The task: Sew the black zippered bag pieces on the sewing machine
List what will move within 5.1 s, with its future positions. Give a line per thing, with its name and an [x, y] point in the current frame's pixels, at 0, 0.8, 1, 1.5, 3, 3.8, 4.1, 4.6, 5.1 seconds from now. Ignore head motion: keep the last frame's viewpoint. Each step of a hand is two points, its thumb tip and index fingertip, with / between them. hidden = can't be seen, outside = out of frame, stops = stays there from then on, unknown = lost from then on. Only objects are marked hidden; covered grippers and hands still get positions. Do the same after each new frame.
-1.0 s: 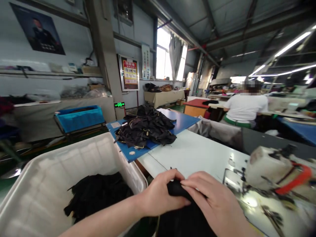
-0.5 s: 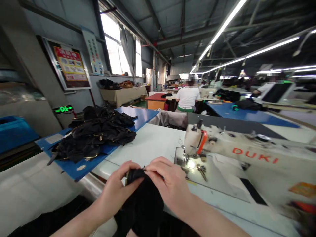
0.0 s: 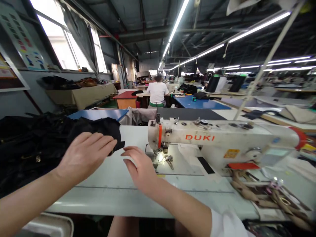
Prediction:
black zippered bag: [91, 137] [111, 165] [111, 165] [111, 166] [112, 165] [111, 166] [111, 165] [112, 165] [113, 160]
black fabric strip: [206, 165] [206, 165] [204, 165] [205, 160] [192, 150] stops
white paper strip: [193, 160] [193, 160] [193, 160] [193, 160] [193, 160] [202, 164] [200, 160] [203, 167] [203, 167]
left hand: [108, 150]/[117, 145] [128, 175]/[136, 172] [128, 176]/[136, 172] [128, 176]/[135, 171] [127, 175]/[134, 172] [128, 176]/[135, 171] [128, 176]/[135, 171] [130, 176]/[135, 171] [131, 165]/[136, 161]
right hand: [128, 161]/[120, 160] [212, 173]/[209, 173] [209, 173]/[209, 171] [211, 164]/[210, 164] [203, 167]/[196, 162] [202, 158]/[200, 158] [202, 158]/[201, 157] [159, 171]/[153, 168] [159, 172]/[153, 166]

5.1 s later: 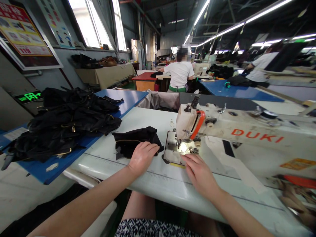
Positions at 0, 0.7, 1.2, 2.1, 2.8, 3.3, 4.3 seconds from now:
black zippered bag: [137, 143] [153, 141] stops
left hand: [154, 151]/[160, 147] [171, 158]/[173, 155] [170, 160]/[175, 157] [169, 161]/[174, 160] stops

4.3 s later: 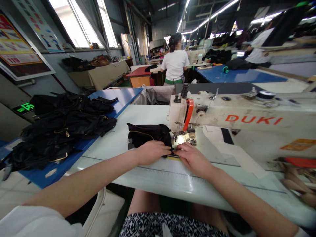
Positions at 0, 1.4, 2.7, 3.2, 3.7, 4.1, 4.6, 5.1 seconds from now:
black zippered bag: [150, 137] [152, 132] [153, 131] [153, 129] [152, 129] [153, 128] [152, 128] [137, 145]
left hand: [164, 155]/[172, 154] [174, 144]/[175, 144] [172, 145]/[175, 144] [171, 142]/[175, 140] [171, 141]/[175, 140] [172, 141]/[175, 140] [170, 141]/[173, 140] [150, 160]/[157, 154]
right hand: [180, 156]/[173, 155] [182, 146]/[178, 146] [182, 147]/[177, 145] [183, 145]/[178, 144] [184, 145]/[179, 144] [184, 145]/[179, 144] [186, 145]/[180, 144] [171, 158]/[165, 151]

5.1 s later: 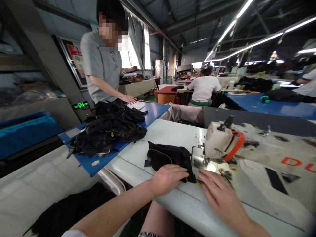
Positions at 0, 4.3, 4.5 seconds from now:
black zippered bag: [169, 160] [167, 148] [166, 146]
left hand: [182, 179]/[190, 175] [157, 157]/[165, 152] [156, 154]/[164, 150]

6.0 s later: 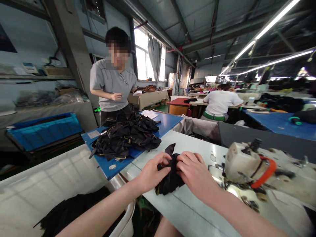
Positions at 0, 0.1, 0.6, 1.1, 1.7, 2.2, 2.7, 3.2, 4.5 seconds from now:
black zippered bag: [170, 173] [169, 172] [173, 171] [176, 166] [183, 160] [184, 158] [183, 158] [183, 159] [185, 161]
left hand: [168, 168]/[172, 162] [166, 167]/[173, 160] [172, 178]/[178, 174] [177, 181]/[179, 182] [185, 178]/[184, 179] [184, 176]/[185, 179] [184, 176]/[185, 179] [185, 176]/[186, 178] [183, 175]/[186, 174]
right hand: [179, 169]/[180, 172] [179, 168]/[179, 171] [182, 174]/[179, 175] [186, 184]/[183, 184] [191, 179]/[188, 182] [193, 178]/[188, 178] [194, 178]/[188, 179] [194, 179]/[188, 179] [195, 177]/[190, 177]

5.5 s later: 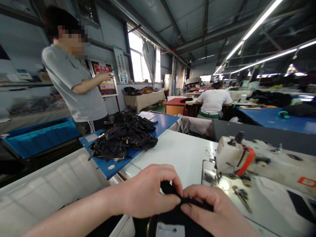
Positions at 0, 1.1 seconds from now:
black zippered bag: [175, 216] [141, 200]
left hand: [174, 197]/[183, 198] [170, 165]/[169, 168]
right hand: [181, 205]/[180, 208] [166, 166]/[165, 172]

